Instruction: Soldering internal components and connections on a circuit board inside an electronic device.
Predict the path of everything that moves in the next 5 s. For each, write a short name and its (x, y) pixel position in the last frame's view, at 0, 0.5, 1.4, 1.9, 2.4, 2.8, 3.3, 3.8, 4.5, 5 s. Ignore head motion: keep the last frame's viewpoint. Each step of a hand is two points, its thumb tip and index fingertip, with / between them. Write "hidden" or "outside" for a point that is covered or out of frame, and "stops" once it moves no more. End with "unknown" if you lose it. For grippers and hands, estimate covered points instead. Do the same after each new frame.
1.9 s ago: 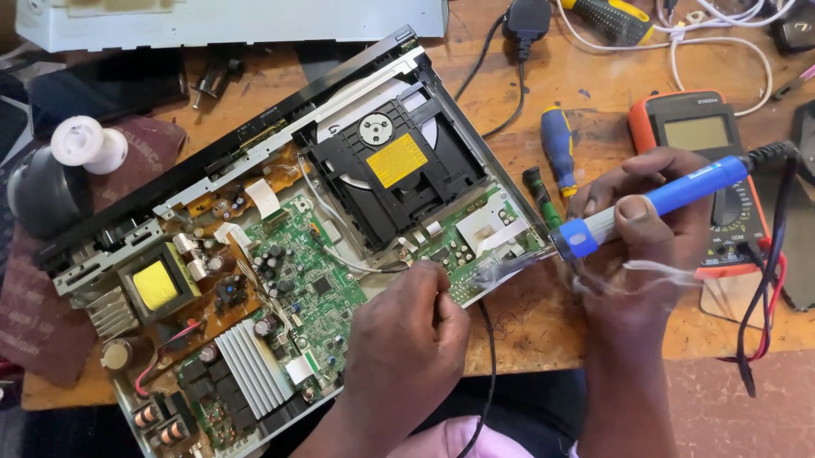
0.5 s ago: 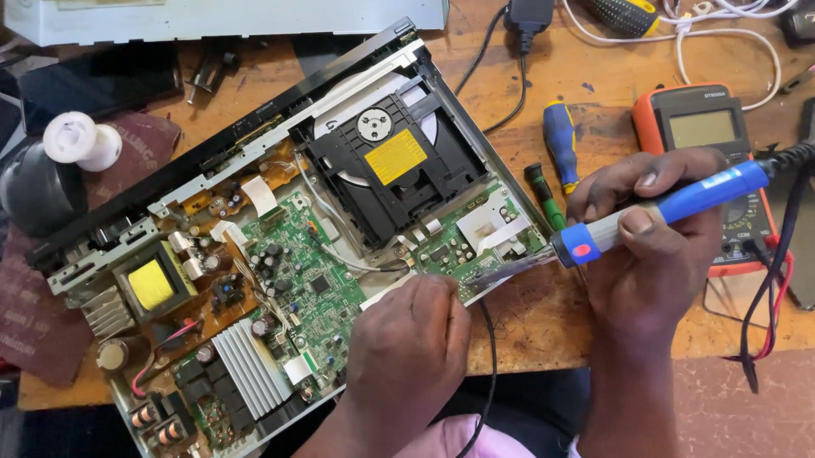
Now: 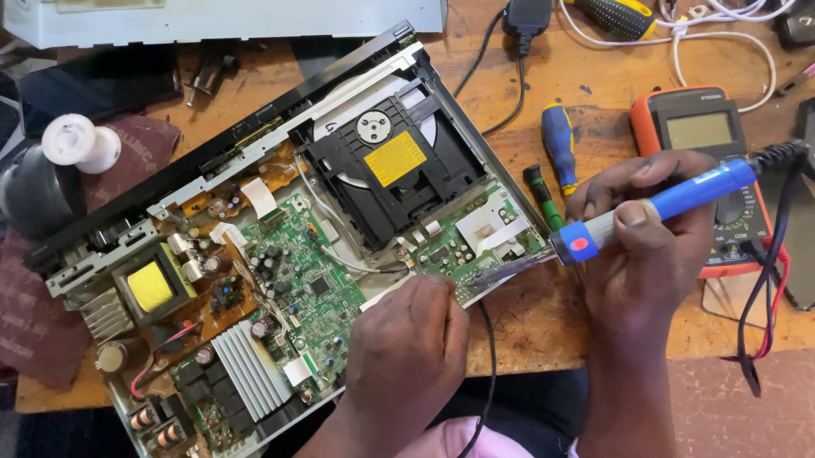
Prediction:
thin solder wire: hidden hidden (460, 288) (459, 288) (458, 288) (452, 286) (411, 320) (419, 308) (453, 294) (454, 293)
left hand: (453, 296)/(454, 297) (441, 300)/(445, 313) (449, 298)/(449, 306) (453, 297)/(451, 303) (452, 296)/(451, 304) (440, 297)/(450, 295) (426, 313)/(436, 316) (438, 302)/(438, 307) (443, 302)/(445, 304) (442, 302)/(445, 306)
right hand: (624, 210)/(646, 184) (629, 203)/(646, 176) (619, 206)/(637, 180) (616, 210)/(640, 183) (620, 209)/(643, 182) (616, 208)/(640, 182) (634, 206)/(652, 168) (614, 205)/(631, 171) (615, 211)/(640, 182) (617, 210)/(639, 180)

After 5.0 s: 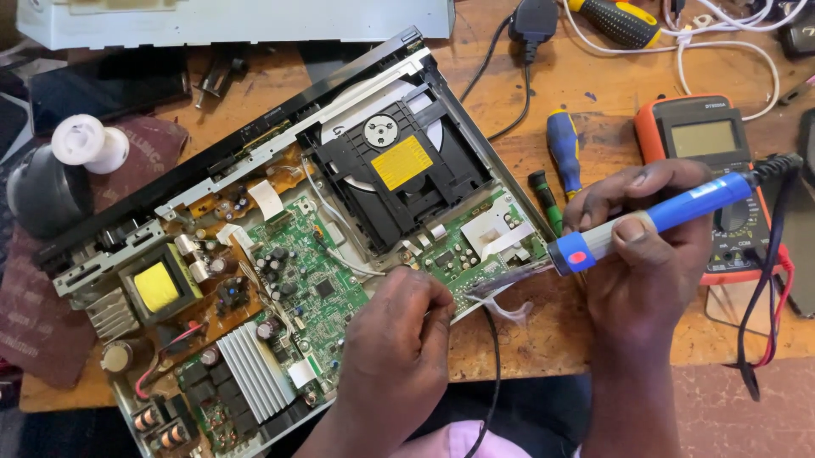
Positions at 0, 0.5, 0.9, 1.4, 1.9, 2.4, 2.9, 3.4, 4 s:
left hand: (443, 310)/(447, 314) (442, 311)/(446, 312) (435, 310)/(452, 312) (438, 312)/(441, 315) (445, 317)/(445, 325) (442, 314)/(442, 325) stops
right hand: (620, 222)/(642, 192) (620, 227)/(645, 194) (636, 212)/(654, 182) (617, 221)/(634, 194) (613, 223)/(637, 198) (614, 219)/(635, 194) (613, 224)/(637, 199) stops

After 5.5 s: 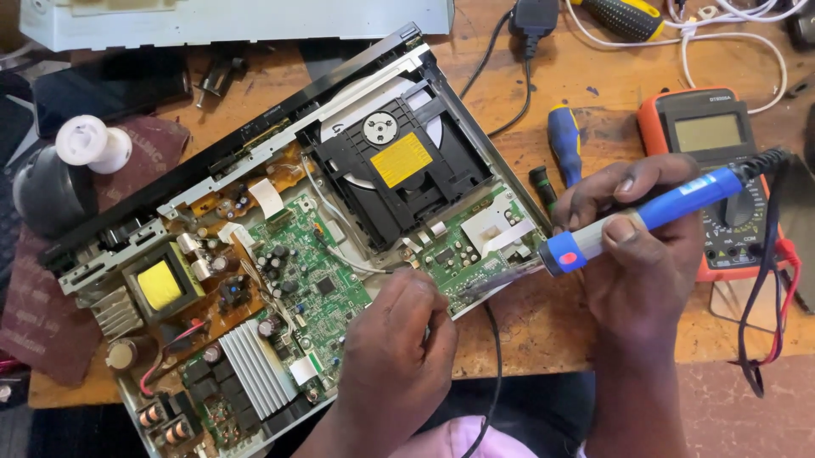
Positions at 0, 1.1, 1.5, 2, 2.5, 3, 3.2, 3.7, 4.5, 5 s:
blue and grey soldering iron: (602, 235) (600, 240) (611, 237) (602, 238) (603, 238) (598, 234) (600, 233) outside (771, 285) (633, 197)
thin solder wire: (451, 302) (439, 304) (439, 303) (442, 303) (442, 303) (443, 302) (443, 301) (414, 314) (409, 349) (447, 309)
left hand: (440, 312)/(439, 325) (428, 310)/(431, 321) (429, 309)/(432, 317) (432, 312)/(434, 324) (429, 311)/(431, 325) (430, 311)/(433, 323) (432, 312)/(433, 324) (426, 313)/(428, 320) (407, 358)/(422, 346) (435, 318)/(444, 315)
right hand: (610, 223)/(631, 196) (608, 226)/(629, 196) (620, 221)/(641, 193) (616, 218)/(633, 192) (612, 219)/(632, 192) (607, 215)/(623, 187) (611, 212)/(625, 185) outside (810, 306)/(804, 267) (677, 153)/(635, 169)

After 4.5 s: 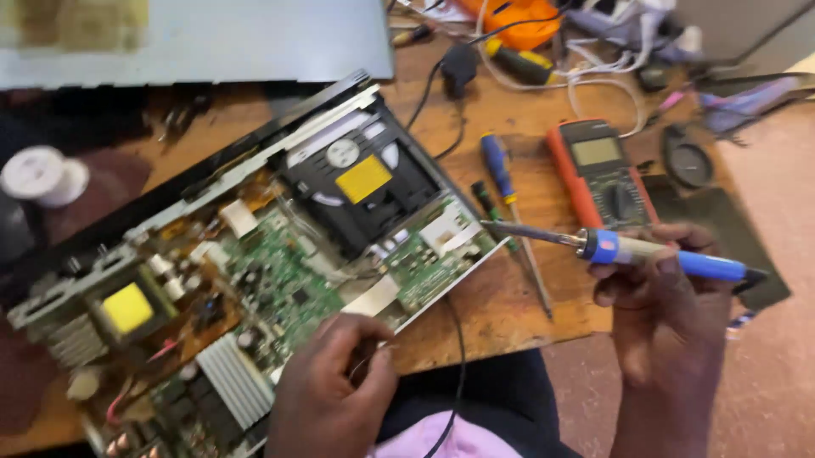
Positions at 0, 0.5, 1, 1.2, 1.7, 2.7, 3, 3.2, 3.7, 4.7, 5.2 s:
blue and grey soldering iron: (643, 253) (544, 197) (521, 215) (519, 219) (518, 221) (519, 217) (516, 217) (524, 215) (522, 216) (539, 205) (538, 215)
thin solder wire: (379, 349) (411, 305) (413, 290) (414, 293) (412, 294) (402, 289) (403, 287) (404, 287) (400, 295) (406, 289) (404, 296)
left hand: (378, 358)/(391, 344) (401, 314)/(409, 311) (403, 302)/(407, 295) (405, 302)/(408, 294) (403, 304)/(407, 297) (391, 299)/(397, 295) (391, 297)/(396, 290) (395, 299)/(399, 288) (399, 302)/(396, 304) (395, 302)/(401, 293) (395, 309)/(403, 308)
right hand: (666, 262)/(661, 238) (567, 161)/(543, 176) (537, 182)/(525, 181) (536, 188)/(524, 183) (534, 192)/(524, 184) (536, 189)/(524, 181) (533, 190)/(521, 180) (543, 186)/(529, 177) (539, 188)/(525, 179) (571, 177)/(553, 165) unknown

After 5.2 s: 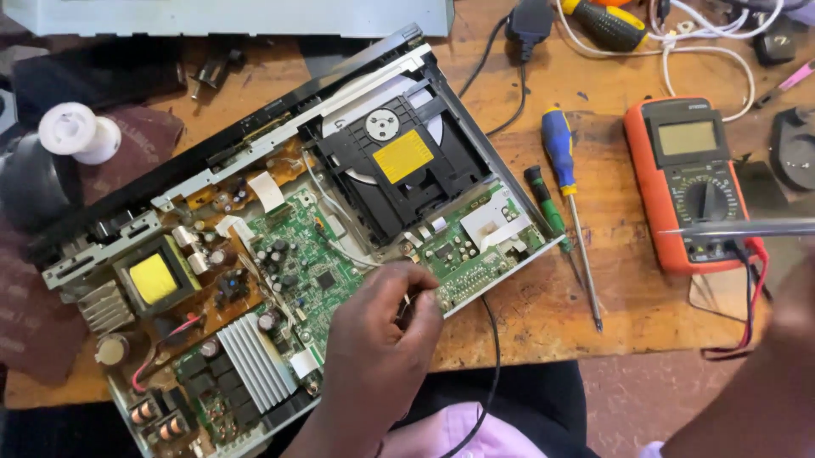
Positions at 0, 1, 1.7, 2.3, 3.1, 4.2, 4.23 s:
blue and grey soldering iron: (608, 209) (602, 233) (603, 229) (618, 228) (640, 220) (599, 230) (599, 230)

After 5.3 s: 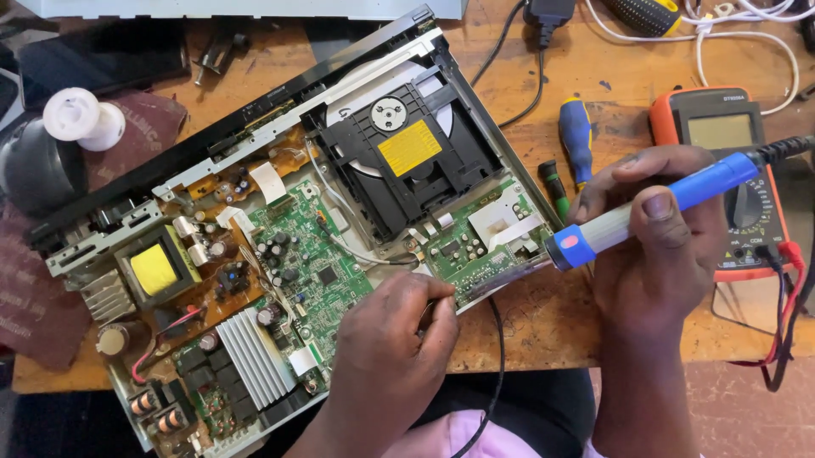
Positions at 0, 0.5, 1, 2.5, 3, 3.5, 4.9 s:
blue and grey soldering iron: (615, 225) (614, 228) (601, 217) (594, 223) (611, 210) (602, 214) (598, 209)
right hand: (649, 195)/(632, 176) (644, 200)/(637, 177) (622, 186)/(615, 156) (618, 201)/(611, 166) (642, 179)/(632, 148) (624, 189)/(619, 156) (625, 178)/(618, 144)

